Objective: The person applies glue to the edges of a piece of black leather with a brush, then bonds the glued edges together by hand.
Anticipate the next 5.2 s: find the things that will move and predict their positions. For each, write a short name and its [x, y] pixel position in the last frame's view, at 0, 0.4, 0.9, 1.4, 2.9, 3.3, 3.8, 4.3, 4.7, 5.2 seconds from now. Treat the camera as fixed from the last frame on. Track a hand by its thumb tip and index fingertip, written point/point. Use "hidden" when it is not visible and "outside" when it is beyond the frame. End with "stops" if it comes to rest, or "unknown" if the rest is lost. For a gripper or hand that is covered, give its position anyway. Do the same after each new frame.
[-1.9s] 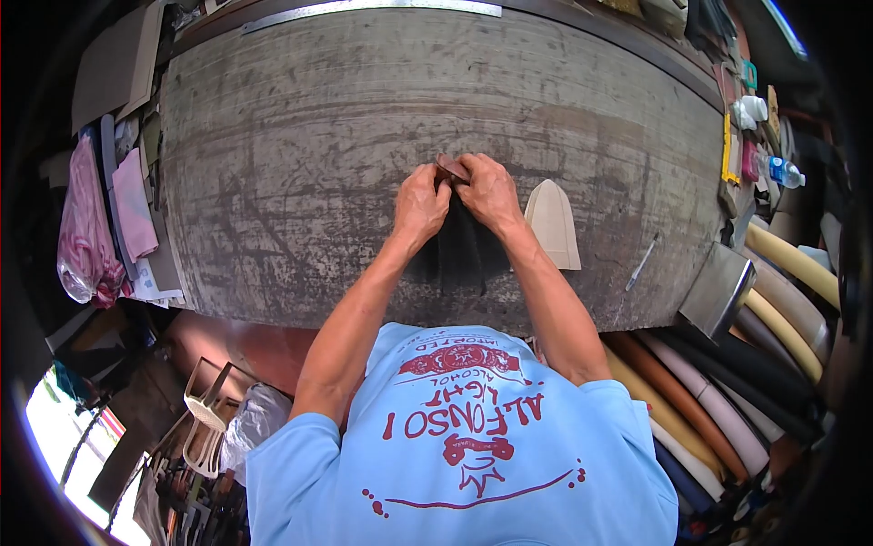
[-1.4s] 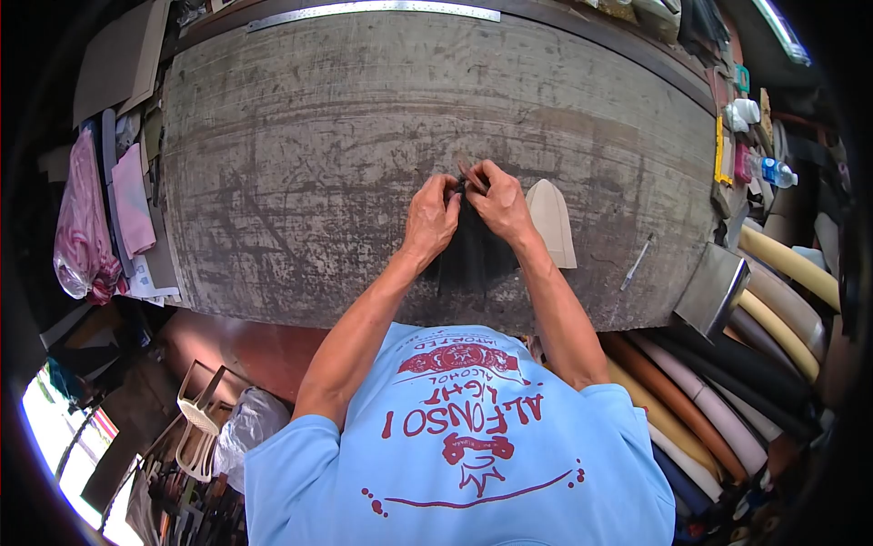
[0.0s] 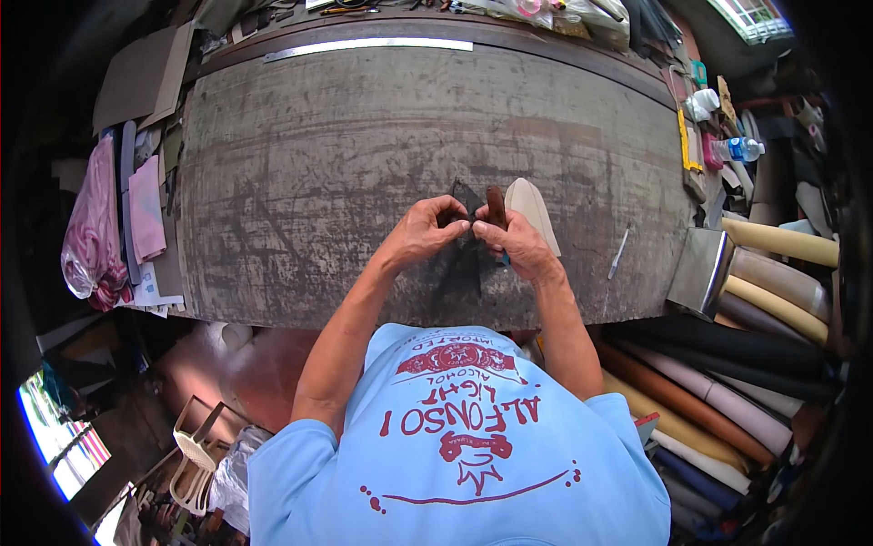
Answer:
black leather piece: [461, 257] [447, 250] [415, 242] [439, 228] [428, 230] [423, 234] [420, 229] stops
brown-handled tool with teal tip: [498, 221] [463, 197] [455, 181] [501, 175] [453, 187] stops
left hand: [465, 224]/[461, 220] [428, 228]/[423, 203] [424, 204]/[417, 200] [442, 175]/[437, 181] [425, 182]/[420, 177] [421, 182]/[416, 181] [418, 177]/[412, 178] stops
right hand: [476, 226]/[476, 219] [445, 229]/[455, 204] [446, 188]/[442, 184] [489, 164]/[475, 163] [440, 182]/[440, 173] stops

